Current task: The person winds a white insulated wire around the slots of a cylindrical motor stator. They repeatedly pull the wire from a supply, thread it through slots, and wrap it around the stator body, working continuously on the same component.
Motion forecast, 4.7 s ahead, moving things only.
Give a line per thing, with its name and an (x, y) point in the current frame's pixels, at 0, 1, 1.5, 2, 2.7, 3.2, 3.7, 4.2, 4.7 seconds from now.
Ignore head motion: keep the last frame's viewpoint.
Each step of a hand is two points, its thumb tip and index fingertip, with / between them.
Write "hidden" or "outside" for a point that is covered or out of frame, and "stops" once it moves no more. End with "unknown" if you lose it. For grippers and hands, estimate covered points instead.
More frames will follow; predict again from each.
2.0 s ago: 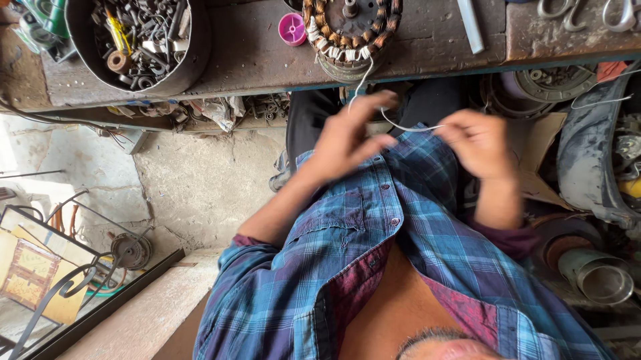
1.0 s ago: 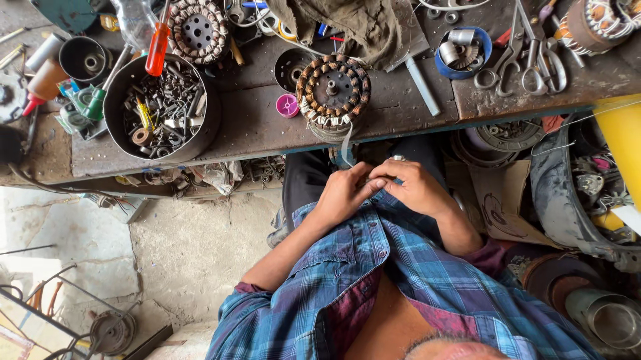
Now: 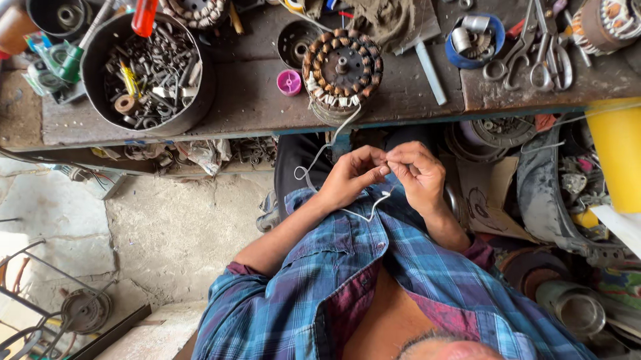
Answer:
white winding wire: (312, 187) (310, 172) (358, 151) (323, 140) (310, 157) (315, 152) (316, 149) (322, 137) (320, 125)
left hand: (385, 168)/(388, 162) (376, 152)/(376, 159) (340, 114)/(329, 101) (329, 96)/(318, 78) (293, 90)/(288, 79) (297, 90)/(292, 78) (292, 88)/(281, 73) (289, 89)/(280, 72) (305, 90)/(300, 84)
right hand: (388, 164)/(391, 160) (392, 146)/(394, 146) (396, 96)/(398, 92) (358, 63)/(359, 58) (350, 63)/(352, 57) (358, 64)/(359, 64) (356, 67)/(359, 66) (354, 70)/(359, 70) (357, 74)/(363, 68)

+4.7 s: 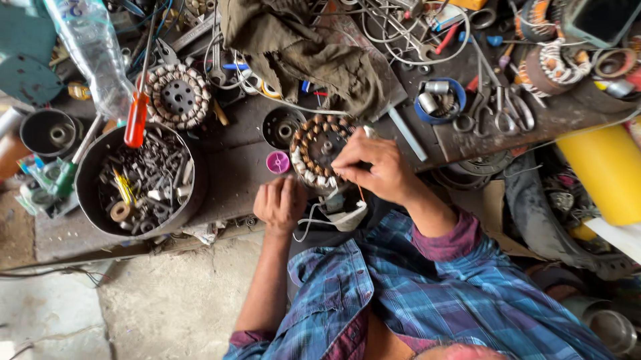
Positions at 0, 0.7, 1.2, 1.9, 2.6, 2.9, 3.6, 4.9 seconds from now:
white winding wire: (312, 220) (330, 195) (303, 202) (308, 247) (314, 239) (336, 272) (339, 259) (294, 247)
left hand: (294, 178)/(288, 175) (286, 181)/(282, 177) (286, 186)/(278, 194) (290, 182)/(275, 171) (305, 195)/(303, 187) (318, 208)/(331, 208) (326, 217)/(322, 220) (288, 182)/(275, 189)
right hand: (338, 169)/(342, 165) (327, 155)/(329, 147) (321, 170)/(321, 164) (320, 179)/(324, 180) (318, 190)/(323, 190) (327, 203)/(333, 202) (330, 207)/(333, 203) (321, 171)/(323, 174)

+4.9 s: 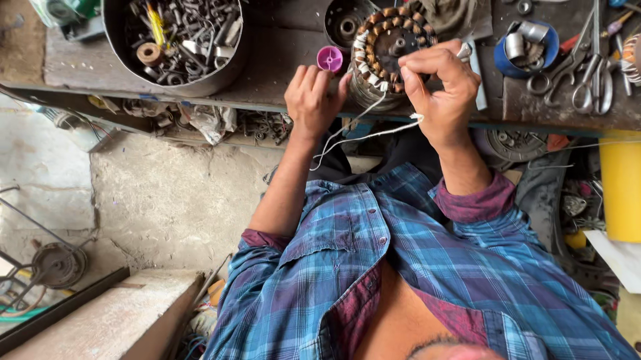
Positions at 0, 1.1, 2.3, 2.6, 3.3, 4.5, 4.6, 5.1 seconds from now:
white winding wire: (340, 142) (358, 140) (412, 104) (399, 137) (401, 104) (407, 93) (404, 95) (375, 109)
left hand: (346, 74)/(331, 77) (351, 67)/(339, 71) (386, 101)/(390, 90) (387, 101)/(379, 101) (384, 106)/(376, 108) (396, 102)/(406, 93) (398, 104)/(403, 98) (391, 127)/(388, 122)
right hand: (405, 62)/(412, 64) (399, 81)/(403, 79) (393, 84)/(398, 75) (395, 84)/(401, 78) (403, 60)/(409, 61) (404, 82)/(406, 76) (405, 79)/(406, 73) (391, 125)/(395, 117)

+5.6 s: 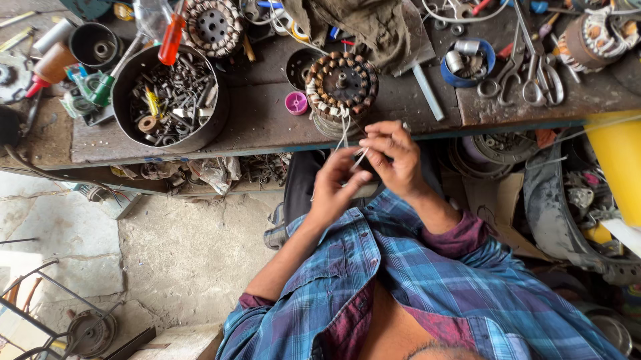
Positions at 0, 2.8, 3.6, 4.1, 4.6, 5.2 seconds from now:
white winding wire: (346, 140) (396, 157) (386, 162) (369, 146) (380, 150) (402, 153)
right hand: (365, 150)/(363, 141) (488, 230)/(484, 226) (507, 240)/(512, 239) (394, 169)/(397, 153) (419, 181)/(407, 189) (447, 186)/(439, 200)

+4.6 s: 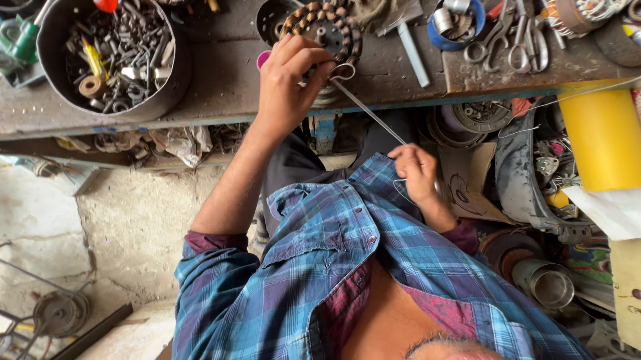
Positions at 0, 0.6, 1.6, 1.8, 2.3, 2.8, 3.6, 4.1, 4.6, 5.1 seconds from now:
white winding wire: (371, 114) (389, 120) (390, 133) (389, 142) (371, 141) (356, 135) (359, 125) (349, 131) (346, 124) (354, 130)
left hand: (332, 66)/(328, 57) (331, 81)/(330, 73) (326, 86)/(321, 63) (325, 88)/(319, 62) (324, 87)/(322, 68) (324, 87)/(325, 69) (330, 82)/(331, 73) (330, 77)/(324, 71) (322, 81)/(324, 72) (326, 84)/(334, 67)
right hand: (406, 149)/(394, 157) (433, 154)/(424, 168) (509, 241)/(492, 245) (505, 251)/(491, 254) (473, 232)/(451, 239) (389, 147)/(398, 167) (390, 126)/(398, 147) (354, 142)/(373, 156) (356, 134)/(373, 150) (366, 134)/(383, 151)

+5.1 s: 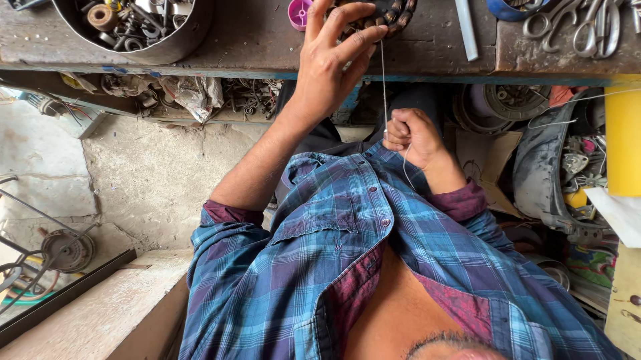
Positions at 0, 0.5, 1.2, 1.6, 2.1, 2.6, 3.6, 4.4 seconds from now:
white winding wire: (385, 105) (390, 108) (387, 135) (377, 115) (359, 128) (313, 141) (282, 128) (287, 141)
left hand: (368, 47)/(383, 27) (361, 44)/(376, 27) (392, 142)/(391, 125) (322, 99)/(315, 76) (333, 129)/(334, 123) (279, 105)/(272, 93) (380, 135)/(373, 146) (368, 147)/(368, 125)
right hand: (397, 112)/(412, 132) (423, 130)/(434, 153) (423, 142)/(414, 153) (478, 138)/(466, 142) (408, 136)/(405, 134) (425, 133)/(422, 129) (383, 131)/(378, 126) (412, 98)/(400, 94)

